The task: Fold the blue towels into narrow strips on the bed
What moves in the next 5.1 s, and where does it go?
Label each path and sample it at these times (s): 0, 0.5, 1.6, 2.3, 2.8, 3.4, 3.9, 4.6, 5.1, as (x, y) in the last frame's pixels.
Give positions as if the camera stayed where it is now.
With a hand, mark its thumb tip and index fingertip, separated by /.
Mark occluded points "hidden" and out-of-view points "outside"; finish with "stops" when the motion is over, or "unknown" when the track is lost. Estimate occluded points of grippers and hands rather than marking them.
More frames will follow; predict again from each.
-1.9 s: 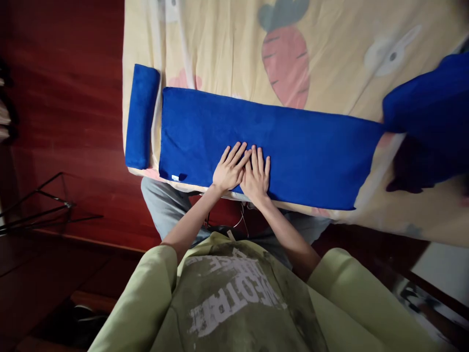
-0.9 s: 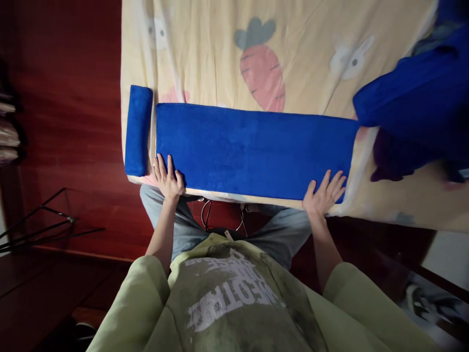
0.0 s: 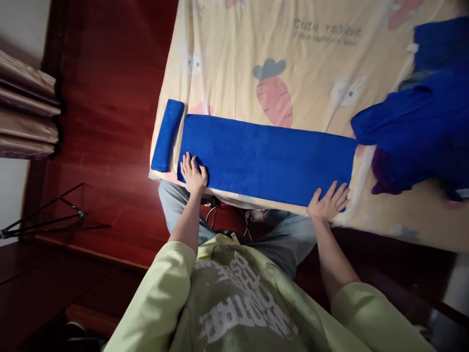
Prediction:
blue towel: (264, 162) (264, 162) (264, 162) (261, 164) (272, 160) (301, 118) (266, 64) (283, 107) (291, 95)
left hand: (201, 166)/(196, 155) (200, 166)/(196, 155) (221, 150)/(224, 142) (269, 128)/(272, 126) (278, 111)/(278, 109) outside outside outside/(68, 4) outside
right hand: (319, 191)/(336, 182) (286, 203)/(282, 202) (256, 191)/(255, 200) (249, 203)/(249, 193) (273, 204)/(268, 213) outside unknown

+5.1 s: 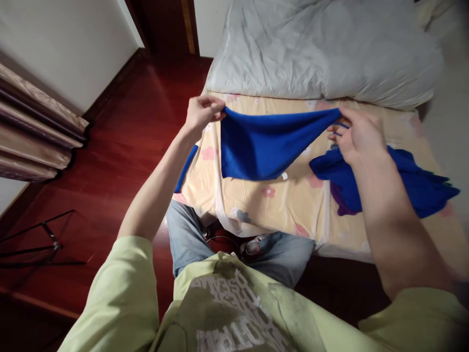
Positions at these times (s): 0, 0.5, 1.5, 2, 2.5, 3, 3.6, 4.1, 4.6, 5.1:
blue towel: (270, 143) (266, 157) (249, 187) (249, 192) (248, 193) (249, 193) (248, 193) (247, 193) (247, 193) (247, 179)
left hand: (228, 102)/(222, 104) (225, 156)/(222, 158) (216, 210)/(214, 212) (213, 198)/(215, 200) (223, 162)/(227, 160) (227, 163)/(229, 162) (224, 163)/(225, 163) (223, 161)/(224, 162) (225, 162)/(224, 162) (228, 144)/(229, 143)
right hand: (338, 107)/(339, 115) (310, 175)/(309, 178) (276, 216)/(277, 219) (286, 210)/(286, 211) (274, 169)/(270, 166) (274, 170)/(270, 170) (271, 167)/(268, 166) (271, 164)/(269, 164) (268, 167)/(269, 166) (274, 154)/(274, 154)

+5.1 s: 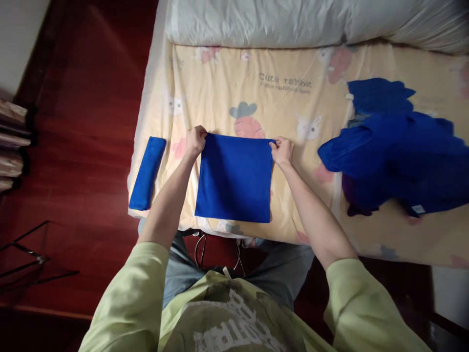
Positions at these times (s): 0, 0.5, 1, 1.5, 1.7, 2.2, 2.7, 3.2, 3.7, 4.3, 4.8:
left hand: (205, 134)/(208, 133) (232, 159)/(232, 145) (228, 158)/(220, 141) (232, 167)/(227, 150) (234, 181)/(235, 165) (224, 196)/(224, 179) (223, 210)/(223, 192) (211, 218)/(208, 199) (198, 214)/(208, 207) stops
right hand: (269, 142)/(269, 141) (239, 157)/(242, 143) (243, 159)/(252, 144) (239, 166)/(245, 150) (234, 177)/(239, 162) (234, 194)/(240, 178) (239, 212)/(241, 195) (253, 227)/(252, 211) (270, 222)/(255, 216) (265, 222)/(255, 216) (265, 221)/(256, 215)

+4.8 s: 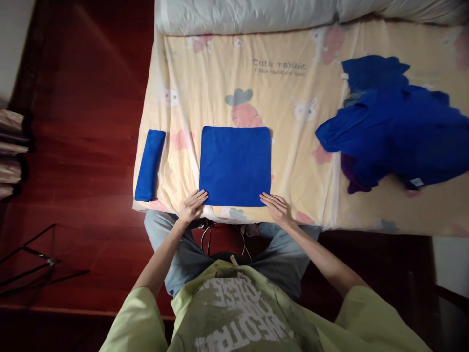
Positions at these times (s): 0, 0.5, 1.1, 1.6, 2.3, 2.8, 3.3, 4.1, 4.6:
left hand: (203, 204)/(210, 197) (200, 198)/(206, 193) (200, 184)/(202, 188) (201, 181)/(202, 184) (198, 179)/(200, 187) (199, 179)/(201, 181) (199, 179)/(201, 178) (211, 191)/(216, 180) (206, 186)/(215, 179)
right hand: (268, 205)/(258, 200) (271, 200)/(261, 197) (272, 188)/(270, 188) (272, 181)/(268, 185) (271, 181)/(268, 183) (271, 180)/(268, 182) (270, 180)/(269, 181) (260, 194)/(256, 182) (269, 190)/(258, 181)

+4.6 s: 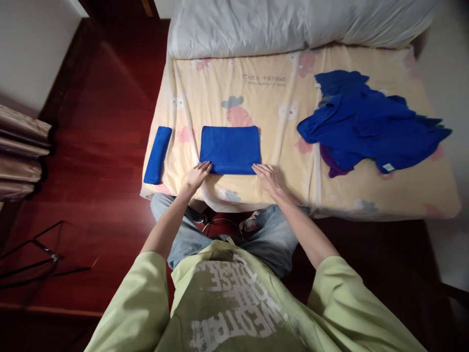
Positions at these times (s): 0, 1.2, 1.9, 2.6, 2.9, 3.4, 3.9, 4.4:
blue towel: (230, 151) (232, 161) (232, 160) (232, 161) (232, 161) (231, 159) (231, 171) (232, 171)
left hand: (205, 171)/(213, 166) (201, 176)/(202, 176) (200, 168)/(202, 172) (201, 170)/(200, 171) (206, 179)/(210, 173) (204, 177)/(210, 169) (200, 181)/(202, 179) (200, 174)/(201, 181)
right hand: (259, 174)/(250, 167) (262, 177)/(263, 182) (263, 168)/(260, 174) (262, 169)/(264, 170) (256, 180)/(250, 173) (262, 178)/(252, 167) (262, 186)/(257, 179) (261, 174)/(262, 181)

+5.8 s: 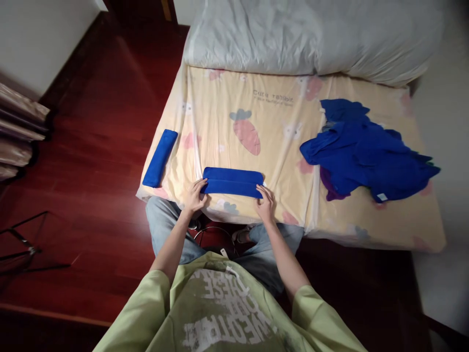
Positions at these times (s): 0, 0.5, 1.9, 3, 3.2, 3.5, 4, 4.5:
blue towel: (233, 183) (234, 183) (235, 182) (165, 161) (157, 158) (159, 157) (173, 163) (171, 161)
left hand: (207, 194)/(209, 183) (203, 180)/(203, 183) (216, 190)/(218, 180) (148, 194)/(156, 187) (145, 189)/(151, 181) (153, 189)/(158, 180) (164, 193)/(170, 187) (164, 192)/(169, 183)
right hand: (259, 198)/(256, 187) (263, 187)/(263, 191) (253, 192)/(252, 183) (181, 133)/(179, 136) (167, 129)/(166, 132) (168, 126)/(166, 130) (185, 141)/(180, 141) (178, 137)/(176, 139)

